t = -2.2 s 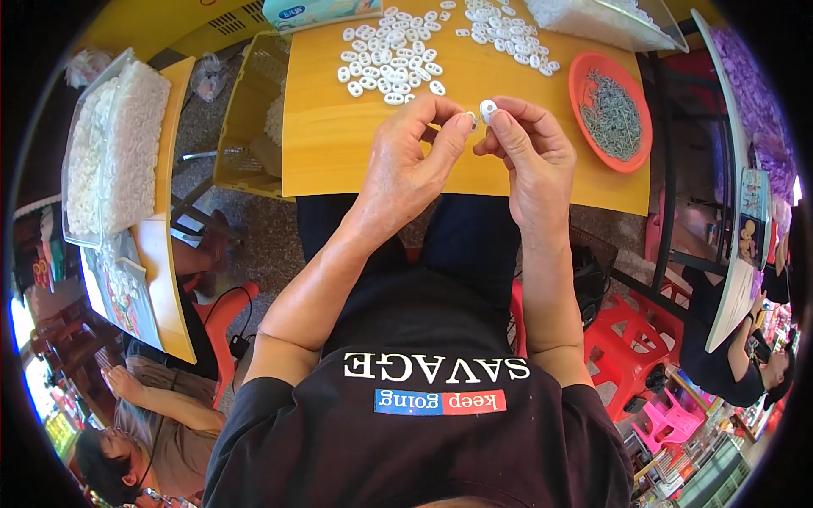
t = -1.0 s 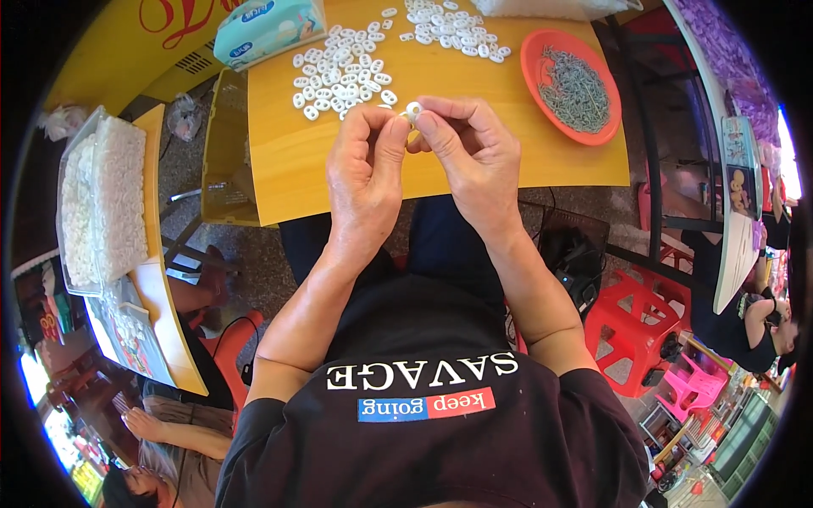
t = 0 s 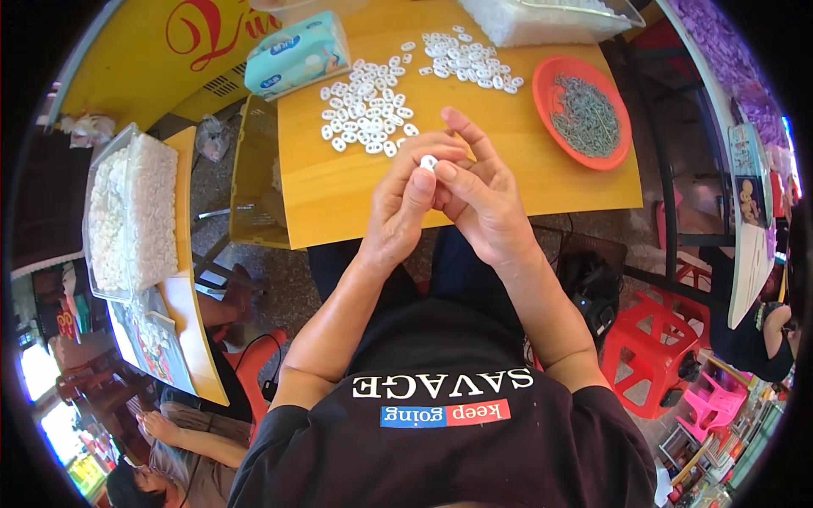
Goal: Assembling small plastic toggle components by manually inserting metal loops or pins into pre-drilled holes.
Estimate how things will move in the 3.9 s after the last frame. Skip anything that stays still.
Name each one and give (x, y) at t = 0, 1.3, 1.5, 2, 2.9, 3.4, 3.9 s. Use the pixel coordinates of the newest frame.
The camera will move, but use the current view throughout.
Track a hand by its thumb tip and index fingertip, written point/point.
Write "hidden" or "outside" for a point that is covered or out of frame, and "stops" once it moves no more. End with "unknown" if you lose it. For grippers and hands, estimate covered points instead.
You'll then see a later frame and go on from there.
left hand: (424, 169)/(456, 157) (243, 144)/(229, 133) (287, 130)/(273, 111) (439, 155)/(448, 139) stops
right hand: (448, 165)/(449, 116) (433, 79)/(433, 76) (440, 99)/(444, 97) (423, 66)/(414, 58) (439, 76)/(441, 72) (459, 121)/(456, 116) (452, 77)/(445, 71)

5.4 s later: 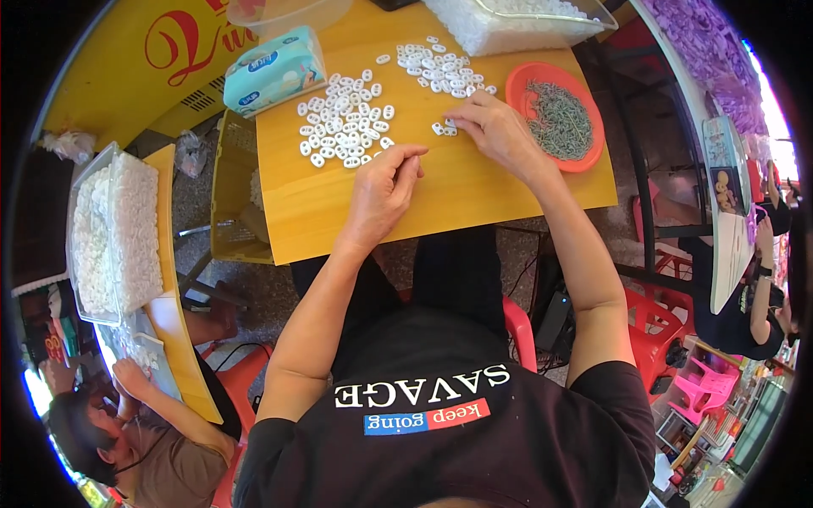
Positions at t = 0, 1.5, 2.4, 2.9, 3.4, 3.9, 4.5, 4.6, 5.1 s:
small white toggle insert: (450, 122) (432, 143) (432, 152) (428, 147) (426, 139) (423, 139) (422, 140) (424, 141) (429, 141)
small metal spring: hidden hidden hidden (535, 96) (438, 134) (432, 138) hidden hidden hidden
left hand: (416, 162)/(421, 154) (428, 153)/(431, 143) (427, 156)/(429, 149) (426, 149)/(428, 147) stops
right hand: (460, 120)/(454, 112) (445, 146)/(444, 142) (526, 100)/(531, 96) (522, 91)/(527, 90) (444, 130)/(439, 132) (435, 140)/(437, 140) (434, 147)/(430, 133) (436, 149)/(430, 134) (451, 141)/(441, 134)

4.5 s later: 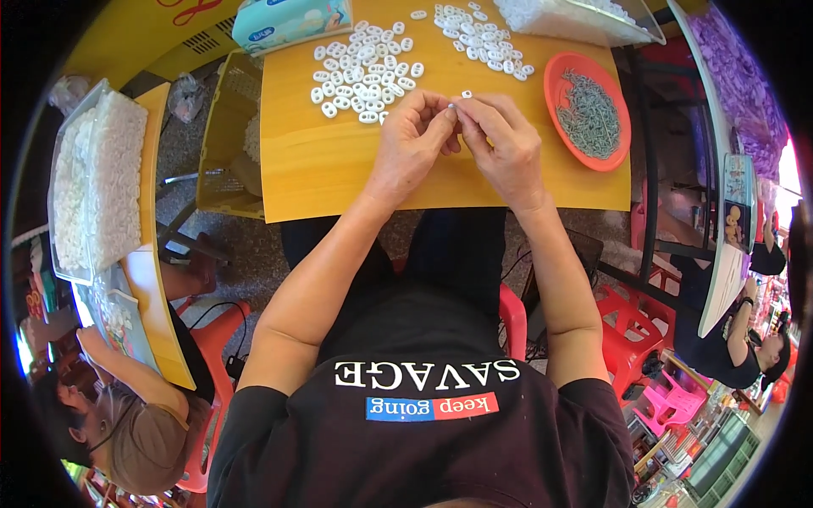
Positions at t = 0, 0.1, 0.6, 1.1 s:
right hand: (464, 115)/(463, 100) (465, 118)/(463, 101) (482, 113)/(473, 104) (464, 104)/(460, 106)

